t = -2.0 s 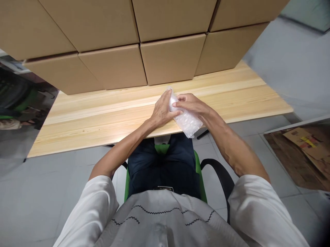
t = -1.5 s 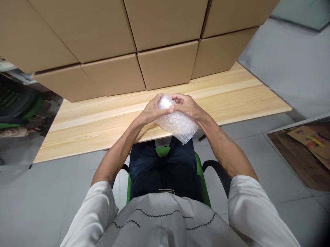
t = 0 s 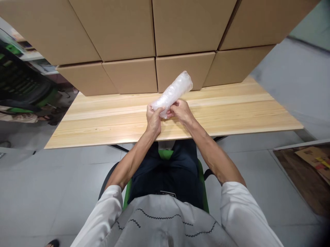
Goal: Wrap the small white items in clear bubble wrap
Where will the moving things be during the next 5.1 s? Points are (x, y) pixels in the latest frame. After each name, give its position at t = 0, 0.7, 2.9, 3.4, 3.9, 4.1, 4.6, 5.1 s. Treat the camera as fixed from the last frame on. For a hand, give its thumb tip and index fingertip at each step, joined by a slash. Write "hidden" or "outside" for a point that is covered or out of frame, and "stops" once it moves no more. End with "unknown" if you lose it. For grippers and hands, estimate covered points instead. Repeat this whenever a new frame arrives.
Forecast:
clear bubble wrap sheet: (173, 93) (167, 91) (162, 110) stops
left hand: (164, 107)/(155, 104) (159, 101)/(155, 106) (168, 116)/(165, 106) (167, 119)/(168, 109) (167, 120)/(170, 111) (168, 121)/(169, 111) (170, 126)/(171, 117) (170, 125)/(172, 119)
right hand: (166, 107)/(168, 105) (161, 100)/(164, 101) unknown

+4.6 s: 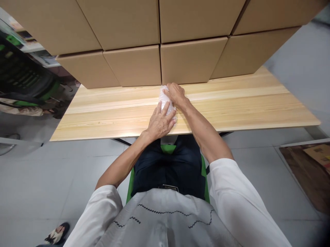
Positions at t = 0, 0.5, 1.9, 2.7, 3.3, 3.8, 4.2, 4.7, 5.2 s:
left hand: (174, 120)/(175, 111) (174, 120)/(176, 113) (170, 126)/(176, 116) (149, 127)/(144, 139) (160, 127)/(154, 136) (157, 126)/(153, 136) (151, 114)/(151, 118) (168, 109)/(165, 103) (167, 109)/(166, 108)
right hand: (164, 90)/(165, 90) (165, 90)/(166, 90) (169, 88)/(169, 91) (156, 103)/(156, 108) (204, 117)/(209, 125) (204, 117)/(209, 125) (197, 116)/(194, 117) (175, 116)/(172, 109) (175, 116)/(171, 108)

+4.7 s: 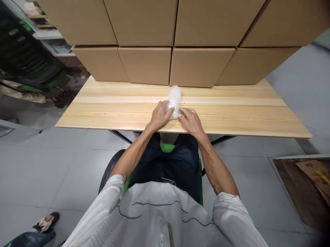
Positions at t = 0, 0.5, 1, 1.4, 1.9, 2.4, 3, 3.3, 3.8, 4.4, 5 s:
clear bubble wrap sheet: (174, 102) (175, 103) (174, 103) (174, 101) (167, 103) (165, 103) (168, 109) (166, 109) (170, 110) (175, 109) (175, 110)
small white rounded case: hidden hidden hidden hidden hidden hidden hidden hidden (187, 108) (191, 108) (201, 107)
left hand: (172, 108)/(170, 103) (172, 108)/(170, 107) (172, 107)/(169, 110) (173, 108)/(168, 113) (158, 109)/(160, 104) (161, 107)/(157, 110) (157, 106)/(156, 110) (158, 105)/(156, 110) (156, 106)/(155, 109) (158, 106)/(149, 91) (166, 117)/(162, 107)
right hand: (179, 115)/(176, 109) (179, 115)/(176, 108) (178, 115)/(174, 107) (177, 114)/(172, 104) (170, 108)/(168, 98) (151, 124)/(148, 125) (184, 120)/(179, 119) (173, 118)/(171, 112) (191, 113)/(186, 105) (198, 110)/(195, 104) (191, 116)/(190, 111)

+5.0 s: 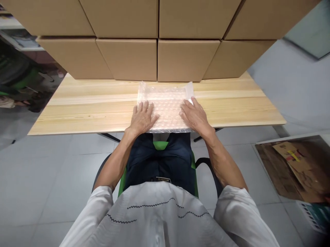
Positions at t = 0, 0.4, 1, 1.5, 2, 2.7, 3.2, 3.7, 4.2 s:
clear bubble wrap sheet: (165, 107) (170, 106) (174, 105) stops
small white rounded case: (191, 102) (199, 105) (209, 97) (207, 103) (205, 109) (173, 92) (181, 93) (159, 102) (150, 111)
left hand: (157, 115)/(151, 104) (156, 114)/(151, 104) (157, 114)/(150, 104) (158, 114)/(151, 103) (151, 113)/(146, 104) (159, 102)/(151, 93) (155, 104)/(152, 95) (148, 103)/(151, 96) (147, 103)/(148, 96)
right hand: (182, 112)/(180, 106) (199, 109)/(198, 100) (206, 103)/(202, 92) (192, 113)/(187, 105) (203, 115)/(201, 105) (172, 101)/(170, 91) (179, 98)/(177, 90) (162, 106)/(156, 97) (153, 115)/(147, 107)

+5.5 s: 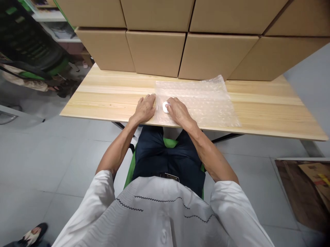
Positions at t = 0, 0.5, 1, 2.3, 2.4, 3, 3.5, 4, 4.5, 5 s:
clear bubble wrap sheet: (195, 103) (201, 103) (206, 102) (204, 104) stops
left hand: (156, 106)/(157, 96) (171, 98)/(168, 90) (184, 100)/(173, 92) (164, 112)/(163, 103) (162, 111)/(164, 107) (166, 109)/(168, 106) (170, 113)/(174, 109) (170, 108)/(175, 104) (168, 105)/(164, 101) (168, 105)/(165, 98)
right hand: (168, 106)/(165, 105) (170, 103)/(166, 105) (173, 98)/(172, 105) (169, 98)/(168, 100) (169, 99)/(168, 98) (172, 108)/(171, 90) (176, 106)/(170, 95) (174, 105)/(169, 108) (174, 105)/(170, 108) (171, 106)/(167, 106)

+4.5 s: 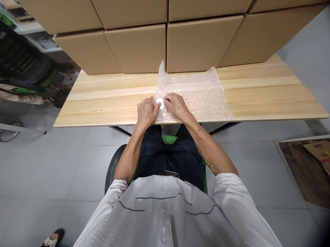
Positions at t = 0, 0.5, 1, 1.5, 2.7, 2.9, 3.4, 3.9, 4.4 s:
clear bubble wrap sheet: (193, 95) (192, 97) (190, 98) (191, 102) (193, 102) (194, 103) (193, 101) (193, 100) (194, 97)
small white rounded case: (160, 103) (159, 103) hidden hidden (168, 103) stops
left hand: (159, 102)/(155, 99) (160, 103)/(156, 96) (160, 102)/(152, 87) (160, 107)/(156, 90) (164, 117)/(166, 103) (164, 116)/(167, 103) (165, 117)/(169, 104) (165, 117)/(168, 104) (173, 118)/(169, 104)
right hand: (166, 102)/(162, 105) (163, 103)/(159, 103) (165, 96)/(158, 94) (161, 98)/(163, 100) (165, 79)/(166, 79) unknown

